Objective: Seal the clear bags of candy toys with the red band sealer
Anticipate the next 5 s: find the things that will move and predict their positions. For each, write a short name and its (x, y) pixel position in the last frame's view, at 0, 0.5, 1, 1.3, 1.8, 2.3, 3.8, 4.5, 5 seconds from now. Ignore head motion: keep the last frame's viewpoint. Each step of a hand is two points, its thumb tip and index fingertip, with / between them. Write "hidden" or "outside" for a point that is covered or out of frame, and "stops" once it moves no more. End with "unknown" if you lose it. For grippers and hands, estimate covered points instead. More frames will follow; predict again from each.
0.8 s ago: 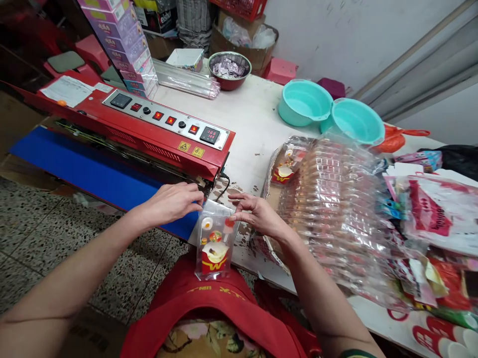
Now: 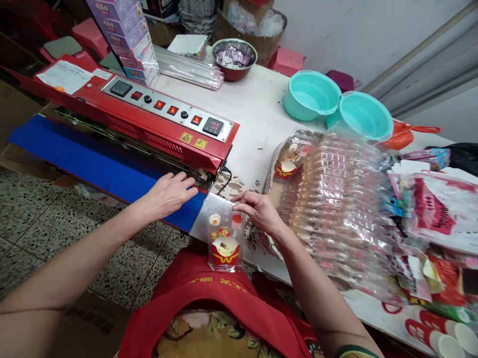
clear bag of candy toys: (225, 237) (211, 226) (200, 209) (197, 210) (200, 210) (194, 209) (201, 208) stops
left hand: (189, 191)/(192, 196) (214, 213)/(214, 206) (176, 195)/(171, 191) (168, 216)/(168, 220) (129, 215)/(122, 215) (197, 223)/(194, 203) stops
right hand: (232, 205)/(239, 210) (248, 185)/(243, 196) (227, 206)/(236, 212) (227, 209)/(236, 215) (235, 208)/(241, 209) (201, 211)/(205, 209) (231, 208)/(231, 210) (240, 209)/(234, 211) (236, 207)/(240, 200)

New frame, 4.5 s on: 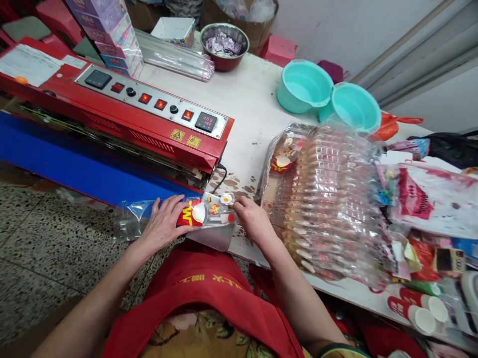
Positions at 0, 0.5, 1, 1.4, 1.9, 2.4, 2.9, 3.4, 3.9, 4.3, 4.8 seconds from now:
clear bag of candy toys: (199, 212) (198, 211) (201, 213) (208, 213) (207, 227) (202, 222) (191, 217) (152, 193) (82, 150) stops
clear bag of candy toys: (285, 153) (285, 153) (285, 153) (285, 153) (285, 153) (285, 153) (285, 153) (287, 153) (313, 146) (239, 208) (207, 219)
left hand: (193, 225)/(190, 204) (192, 226)/(190, 204) (196, 220)/(196, 217) (201, 212)/(199, 216) (228, 198)/(229, 197) (214, 186)/(209, 186) (199, 184)/(195, 182) (147, 167)/(129, 162) (217, 198)/(215, 188) (254, 196)/(251, 184) (223, 208)/(210, 199)
right hand: (237, 209)/(232, 211) (233, 207)/(237, 199) (227, 205)/(230, 202) (223, 210)/(229, 200) (221, 211)/(220, 212) (223, 196)/(225, 197) (213, 182)/(220, 180) (300, 142)/(306, 126) (344, 134)/(345, 136) (292, 188)/(291, 192) (238, 209)/(238, 214)

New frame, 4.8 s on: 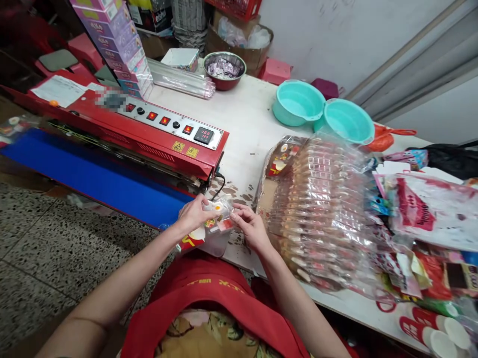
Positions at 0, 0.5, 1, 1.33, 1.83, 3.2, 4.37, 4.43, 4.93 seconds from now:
clear bag of candy toys: (205, 225) (201, 230) (199, 231) (199, 231) (193, 230) hidden (8, 138) (8, 138) hidden
clear bag of candy toys: (281, 158) (281, 158) (281, 158) (281, 158) (281, 158) (285, 154) (219, 225) (211, 229) (178, 214)
left hand: (219, 213)/(207, 205) (215, 222)/(212, 201) (218, 215)/(209, 203) (216, 213)/(210, 203) (214, 199)/(212, 199) unknown
right hand: (231, 214)/(232, 219) (229, 216)/(230, 219) (226, 214)/(229, 217) (225, 213)/(228, 216) (220, 212)/(222, 212) (289, 148)/(297, 134) (236, 197)/(237, 195) (228, 197)/(231, 195) (209, 182)/(216, 182)

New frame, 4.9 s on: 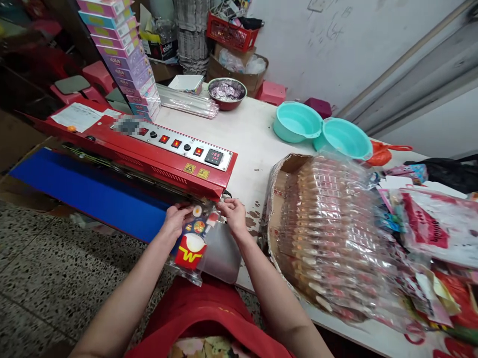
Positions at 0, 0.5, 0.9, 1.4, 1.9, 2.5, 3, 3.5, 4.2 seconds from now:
clear bag of candy toys: (194, 242) (179, 229) hidden hidden hidden hidden hidden hidden hidden
clear bag of candy toys: hidden hidden outside hidden hidden outside (237, 354) (224, 339) (209, 273)
left hand: (196, 207)/(190, 203) (244, 249)/(244, 234) (335, 317)/(349, 323) (394, 317)/(375, 309) (289, 274)/(278, 251) (235, 268)/(226, 257) (230, 259)/(222, 249) (219, 249)/(214, 239) (214, 214)/(210, 214)
right hand: (220, 203)/(226, 202) (326, 321)/(346, 309) (363, 334)/(364, 322) outside (334, 271)/(327, 275) (245, 272)/(239, 256) (241, 261)/(235, 257) (240, 249)/(243, 249) (227, 221)/(234, 218)

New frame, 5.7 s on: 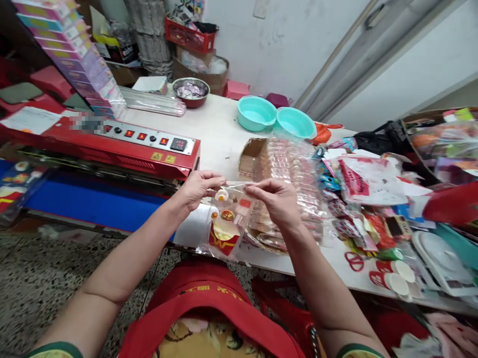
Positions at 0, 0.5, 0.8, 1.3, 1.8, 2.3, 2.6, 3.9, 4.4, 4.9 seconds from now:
clear bag of candy toys: (228, 222) (160, 215) (158, 207) outside outside outside outside hidden hidden hidden
clear bag of candy toys: hidden hidden hidden (278, 237) (317, 238) (196, 233) (180, 233) (182, 220) stops
left hand: (229, 180)/(226, 182) (182, 196)/(179, 197) (165, 191)/(159, 191) (253, 242)/(262, 234) (312, 220)/(311, 208) (200, 230)/(203, 216) (178, 235)/(181, 225) (180, 234)/(184, 212) stops
right hand: (247, 187)/(251, 188) (196, 194)/(203, 192) (189, 186)/(195, 187) (286, 253)/(287, 245) (350, 234)/(358, 240) (235, 209)/(230, 213) (204, 225)/(213, 226) (209, 223)/(209, 216) (210, 219)/(208, 221) (188, 218)/(191, 220)

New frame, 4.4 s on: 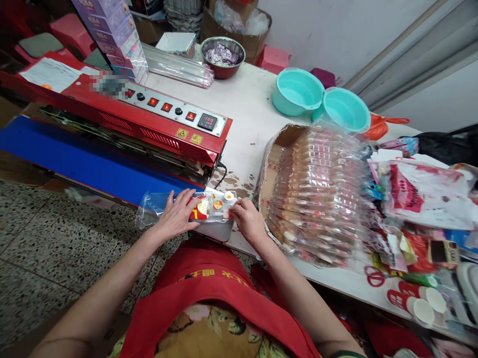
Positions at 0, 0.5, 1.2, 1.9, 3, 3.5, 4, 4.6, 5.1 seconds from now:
clear bag of candy toys: (201, 208) (199, 209) (200, 211) (204, 208) (204, 219) (204, 216) (205, 216) (187, 233) (183, 229)
right hand: (231, 211)/(229, 212) (209, 207)/(211, 208) (210, 205)/(211, 207) (242, 198)/(246, 203) (230, 211)/(236, 201) (368, 41)/(420, 12) (227, 217)/(236, 202) (214, 225)/(219, 210) (212, 221)/(217, 210)

